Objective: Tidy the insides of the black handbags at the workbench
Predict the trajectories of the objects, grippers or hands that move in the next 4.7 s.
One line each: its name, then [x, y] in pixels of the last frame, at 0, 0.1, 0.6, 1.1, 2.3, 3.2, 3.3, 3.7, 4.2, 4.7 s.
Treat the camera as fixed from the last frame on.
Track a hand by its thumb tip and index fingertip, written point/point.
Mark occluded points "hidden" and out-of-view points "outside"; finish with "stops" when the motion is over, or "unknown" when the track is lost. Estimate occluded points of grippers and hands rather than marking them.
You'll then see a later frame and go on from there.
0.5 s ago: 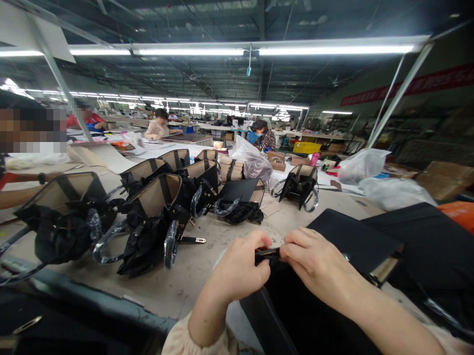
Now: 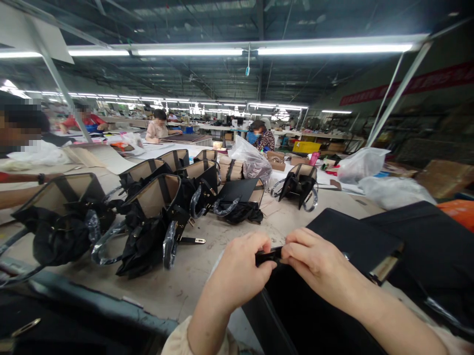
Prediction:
black handbag with gold clasp: [302, 312] [303, 312] [305, 316] [305, 313] [313, 316] [311, 312] [312, 312] [310, 311] [304, 308] [303, 309]
left hand: [268, 264]/[269, 259] [271, 263]/[274, 259] [276, 264]/[284, 270] [271, 256]/[276, 265] [270, 254]/[272, 261] [267, 252]/[270, 260] [267, 253]/[270, 260] [267, 254]/[271, 259] [272, 256]/[275, 258] [273, 259]/[283, 264]
right hand: [288, 254]/[287, 264] [289, 254]/[287, 264] [290, 254]/[284, 261] [286, 251]/[281, 257] [288, 249]/[283, 252] [283, 248]/[283, 253] [282, 247]/[285, 255] [282, 249]/[291, 258] [283, 250]/[287, 257] [285, 252]/[275, 256]

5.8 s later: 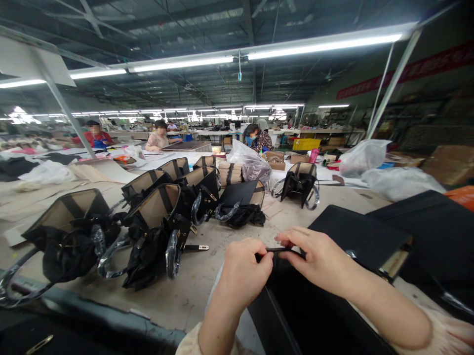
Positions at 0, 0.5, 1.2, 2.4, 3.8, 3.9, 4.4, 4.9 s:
black handbag with gold clasp: [307, 312] [308, 313] [308, 310] [304, 308] [303, 315] [301, 315] stops
left hand: [266, 254]/[269, 263] [266, 255]/[269, 261] [255, 257]/[262, 250] [256, 250]/[261, 253] [265, 263]/[265, 248] [267, 268]/[266, 262] [272, 271]/[260, 270] [271, 269]/[257, 276]
right hand: [288, 251]/[278, 246] [279, 251]/[276, 256] [278, 248]/[282, 255] [269, 249]/[273, 255] [277, 254]/[271, 247] [270, 256]/[262, 243] [260, 255]/[264, 259] [267, 257]/[256, 244]

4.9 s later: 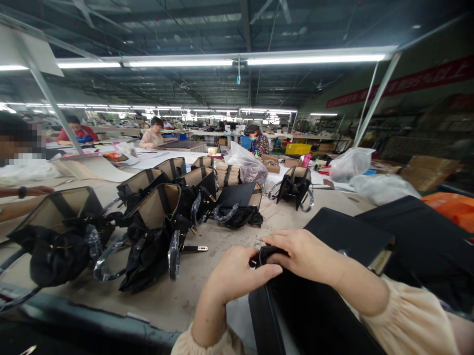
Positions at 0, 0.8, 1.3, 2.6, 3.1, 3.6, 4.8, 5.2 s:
black handbag with gold clasp: [304, 312] [309, 318] [324, 344] outside outside outside outside outside
left hand: [277, 268]/[263, 274] [269, 263]/[261, 241] [278, 250]/[268, 245] [280, 253]/[265, 257] [290, 258]/[278, 246] [334, 274]/[328, 273] [369, 314]/[370, 284] unknown
right hand: [271, 256]/[260, 243] [335, 234]/[321, 230] [332, 274]/[328, 286] [335, 289]/[332, 302] [333, 302]/[330, 314] [342, 295]/[334, 306] outside outside

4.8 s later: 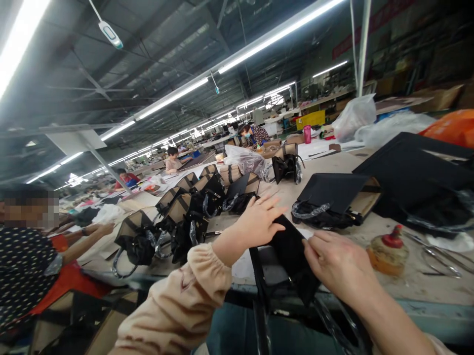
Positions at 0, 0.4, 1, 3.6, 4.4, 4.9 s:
black handbag with gold clasp: [283, 254] [275, 255] [275, 263] [224, 265] [221, 268] [222, 286]
right hand: [306, 241]/[314, 256] [295, 247]/[310, 253] [318, 279]/[319, 255] [257, 271]/[251, 288] [253, 288]/[257, 298] [263, 320]/[265, 309]

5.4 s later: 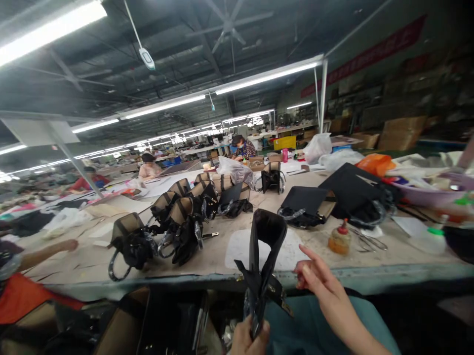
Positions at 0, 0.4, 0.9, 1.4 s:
black handbag with gold clasp: [264, 258] [278, 259] [288, 264] [288, 259]
left hand: [268, 322]/[263, 339] [279, 315]/[274, 333] [287, 321]/[283, 323] [288, 323]/[286, 325]
right hand: [305, 267]/[300, 249] [286, 264]/[295, 240] [303, 267]/[310, 248] [299, 274]/[303, 256]

